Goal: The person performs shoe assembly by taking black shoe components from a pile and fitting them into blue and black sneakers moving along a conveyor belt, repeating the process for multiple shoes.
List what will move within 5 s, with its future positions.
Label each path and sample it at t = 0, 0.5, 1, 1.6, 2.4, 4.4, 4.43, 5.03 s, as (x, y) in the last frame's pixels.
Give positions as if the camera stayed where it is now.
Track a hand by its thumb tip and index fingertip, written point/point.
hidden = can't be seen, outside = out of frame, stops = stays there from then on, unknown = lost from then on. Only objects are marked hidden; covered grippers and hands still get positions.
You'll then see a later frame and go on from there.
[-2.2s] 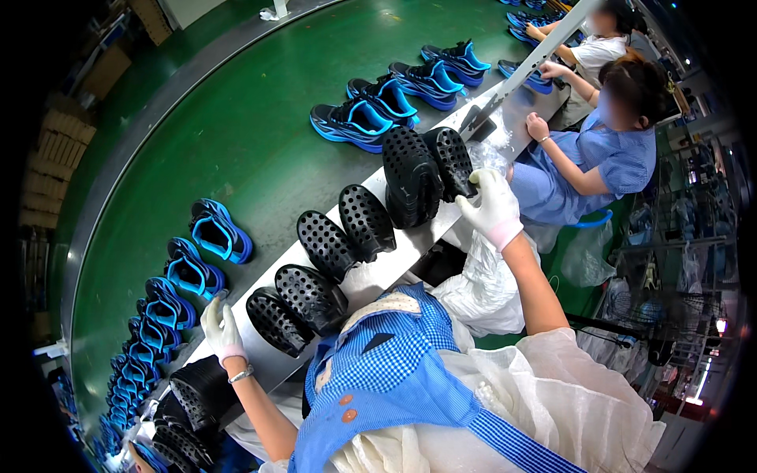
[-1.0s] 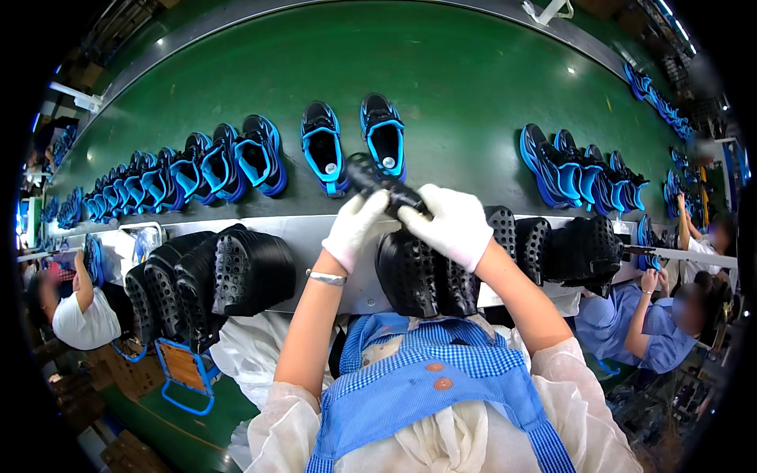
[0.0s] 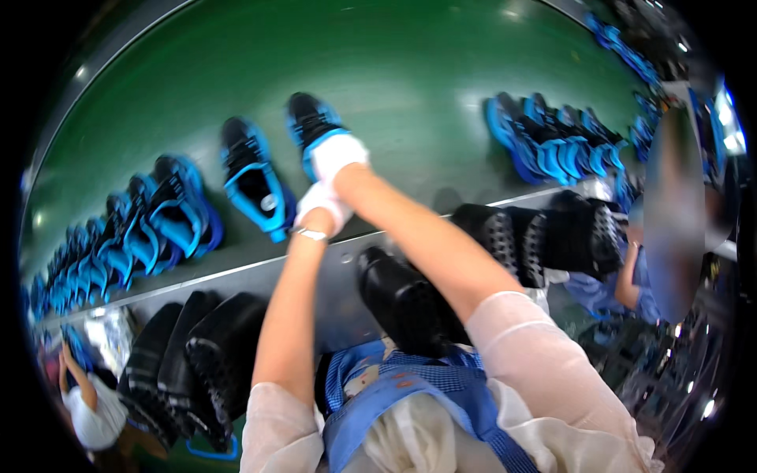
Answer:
black and blue sneaker: (315, 130) (317, 147) (319, 146) (314, 142) (291, 152) stops
black and blue sneaker: (515, 140) (515, 137) (485, 132) (367, 121) (367, 121) (367, 121) (367, 121) (360, 121)
black and blue sneaker: (548, 136) (543, 125) (519, 124) (422, 120) stops
black perforated shoe insert: hidden hidden hidden hidden (602, 231) (398, 170) (396, 164) hidden
left hand: (357, 192)/(355, 183) (352, 199)/(340, 188) (349, 199)/(342, 192) (343, 199)/(337, 174) (359, 249)/(350, 227) (390, 196)/(380, 173) (391, 197)/(384, 171) (378, 188)/(376, 181)
right hand: (307, 117)/(320, 132) (556, 132)/(560, 132) (501, 134)/(507, 137) (546, 212)/(545, 194) (605, 252)/(615, 238) (411, 181)/(429, 172) (410, 172)/(428, 164) (366, 140)/(373, 140)

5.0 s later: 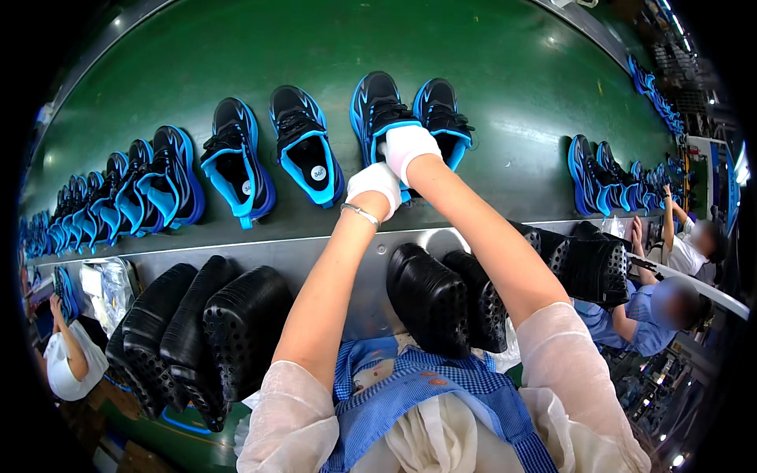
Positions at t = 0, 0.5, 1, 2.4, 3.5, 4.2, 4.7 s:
black and blue sneaker: (381, 122) (377, 121) (377, 125) (353, 136) stops
black and blue sneaker: (444, 123) (444, 123) (444, 123) (444, 123) (430, 121) (423, 123) (419, 124)
black perforated shoe insert: hidden hidden hidden (623, 290) (467, 176) hidden hidden
left hand: (390, 194)/(389, 186) (390, 188)/(384, 184) (388, 185)/(382, 168) (522, 280)/(508, 233) (431, 188)/(429, 172) (444, 180)/(431, 178) (439, 179)/(428, 181)
right hand: (385, 143)/(393, 143) (386, 146)/(386, 142) (483, 213)/(479, 200) (609, 321)/(630, 309) (491, 180)/(502, 188) (431, 144)/(438, 148) (422, 126)/(417, 129)

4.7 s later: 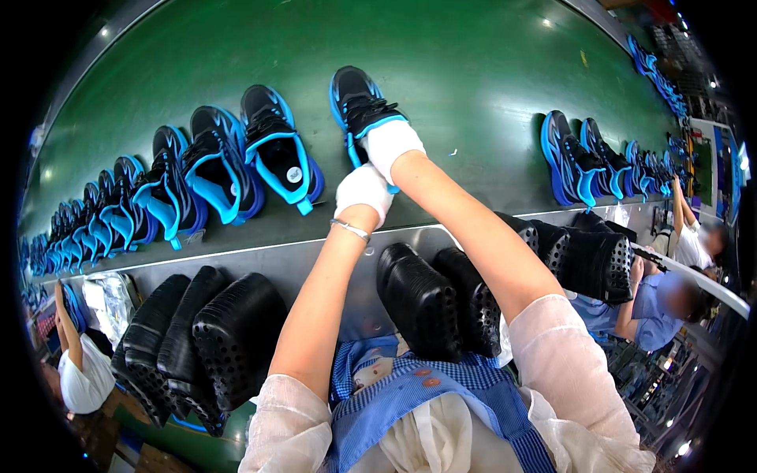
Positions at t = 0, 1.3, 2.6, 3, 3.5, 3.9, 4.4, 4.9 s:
black and blue sneaker: (364, 118) (347, 129) (327, 139) (308, 141) stops
black and blue sneaker: (569, 160) (557, 153) (386, 104) stops
black and blue sneaker: (606, 157) (599, 153) (447, 112) stops
black perforated shoe insert: hidden hidden hidden (637, 277) (619, 256) (608, 252) (627, 238) (494, 275)
left hand: (388, 178)/(379, 181) (374, 187)/(360, 178) (379, 192)/(364, 172) (350, 192)/(333, 171) (391, 229)/(387, 206) (408, 261)/(400, 243) (426, 263)/(413, 248) (495, 261)/(502, 247)
right hand: (362, 122)/(361, 126) (597, 172)/(600, 174) (519, 232)/(517, 215) (632, 310)/(635, 301) (616, 283)/(630, 266) (611, 272)/(623, 253) (632, 263)/(643, 248) (533, 311)/(531, 271)

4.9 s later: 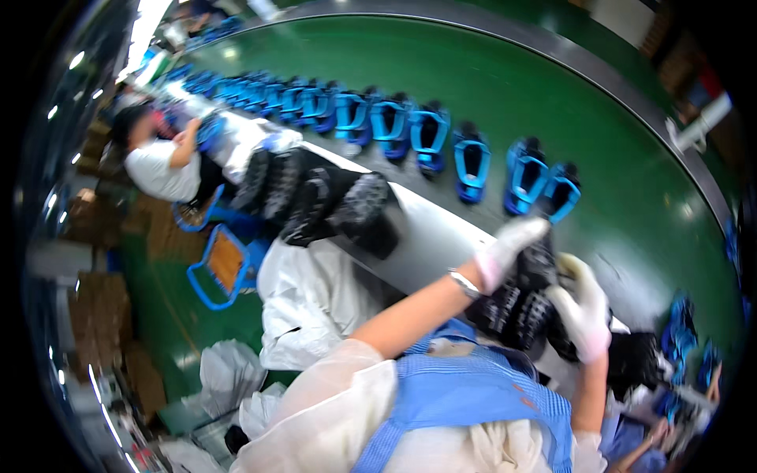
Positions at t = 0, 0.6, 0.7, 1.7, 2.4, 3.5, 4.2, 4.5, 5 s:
black and blue sneaker: (525, 175) (525, 175) (525, 175) (518, 180) (512, 185) (485, 161) (476, 160) stops
black perforated shoe insert: (536, 260) (528, 213) (535, 207) hidden hidden hidden hidden hidden hidden
black perforated shoe insert: hidden hidden hidden hidden hidden hidden hidden (651, 390) (544, 249)
left hand: (539, 222)/(548, 233) (517, 206)/(512, 209) (514, 215)/(511, 197) (527, 219)/(523, 212) (516, 225)/(512, 228) (485, 211)/(486, 189) (485, 246)/(483, 235) (489, 243)/(487, 228) (549, 255)/(556, 244)
right hand: (553, 291)/(562, 263) (538, 226)/(545, 231) (546, 216)/(553, 221) (527, 189)/(533, 195) (511, 179)/(516, 185) (614, 399)/(630, 390) (623, 386)/(636, 388) (644, 403)/(654, 404) (551, 301)/(571, 278)

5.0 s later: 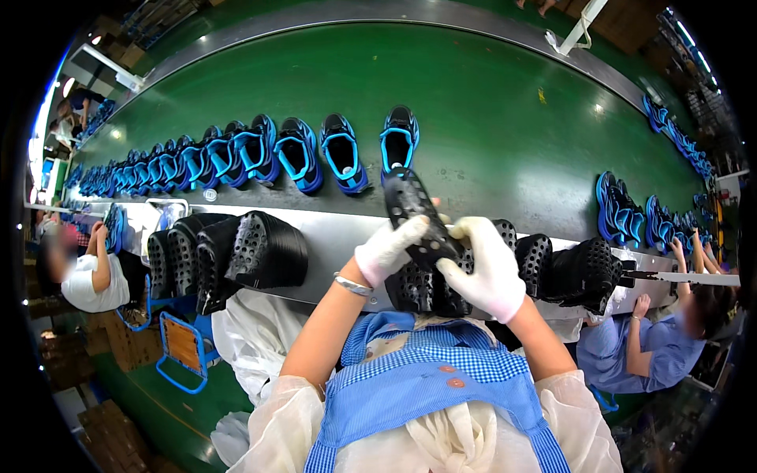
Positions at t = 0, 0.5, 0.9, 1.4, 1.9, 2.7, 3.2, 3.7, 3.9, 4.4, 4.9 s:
black and blue sneaker: (399, 140) (399, 140) (402, 136) (404, 140) (393, 142) (392, 152) (381, 155) (381, 157) (390, 151) (384, 151) (384, 151)
black and blue sneaker: (610, 206) (610, 206) (610, 206) (610, 206) (610, 206) (610, 206) (606, 213) (573, 188) (501, 163) (427, 146) (427, 152)
black and blue sneaker: (629, 210) (629, 210) (629, 210) (629, 210) (629, 210) (629, 210) (627, 212) (599, 193) (533, 160) (462, 156) (462, 156)
black perforated shoe insert: (416, 215) (386, 183) (406, 156) hidden hidden hidden hidden hidden hidden hidden hidden
left hand: (420, 220)/(437, 202) (387, 183)/(397, 184) (407, 186)/(404, 177) (417, 187)/(412, 189) (397, 196)/(394, 193) (398, 190)/(394, 177) (389, 195)/(383, 180) (389, 196)/(383, 181) (398, 192)/(391, 178) (443, 171)/(436, 173) (431, 160)/(416, 164)
right hand: (446, 264)/(459, 232) (400, 199)/(423, 205) (417, 154)/(439, 167) (402, 152)/(406, 156) (397, 126)/(399, 155) (617, 199)/(619, 204) (618, 233)/(630, 236) (591, 192)/(595, 196) (531, 164)/(537, 168) (471, 172)/(474, 174) (561, 284)/(561, 277)

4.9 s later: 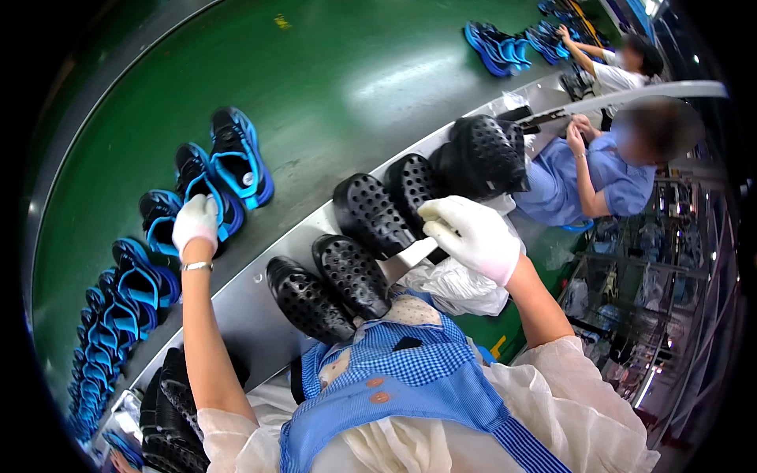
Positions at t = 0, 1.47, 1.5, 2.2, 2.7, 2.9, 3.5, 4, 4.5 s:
black and blue sneaker: (207, 187) (196, 198) stops
black perforated shoe insert: (487, 151) (362, 220) (333, 246) (276, 282) (572, 179) (589, 193) (526, 179) (307, 232) (229, 220)
black perforated shoe insert: hidden (359, 220) (328, 244) (263, 279) (470, 182) (534, 157) (509, 143) stops
left hand: (212, 197)/(206, 210) (261, 249)/(284, 221) (262, 240)/(297, 213) (213, 265)/(241, 224) (482, 148)/(471, 135) (542, 127)/(534, 124) (489, 117)/(464, 105) (260, 211)/(258, 187) (215, 242)/(199, 232)
right hand: (432, 227)/(428, 215) (423, 270)/(428, 235) (399, 292)/(397, 260) (320, 320)/(306, 280) (585, 230)/(601, 205) (599, 233)/(607, 217) (551, 236)/(569, 206) (341, 258)/(339, 218) (234, 225)/(254, 208)

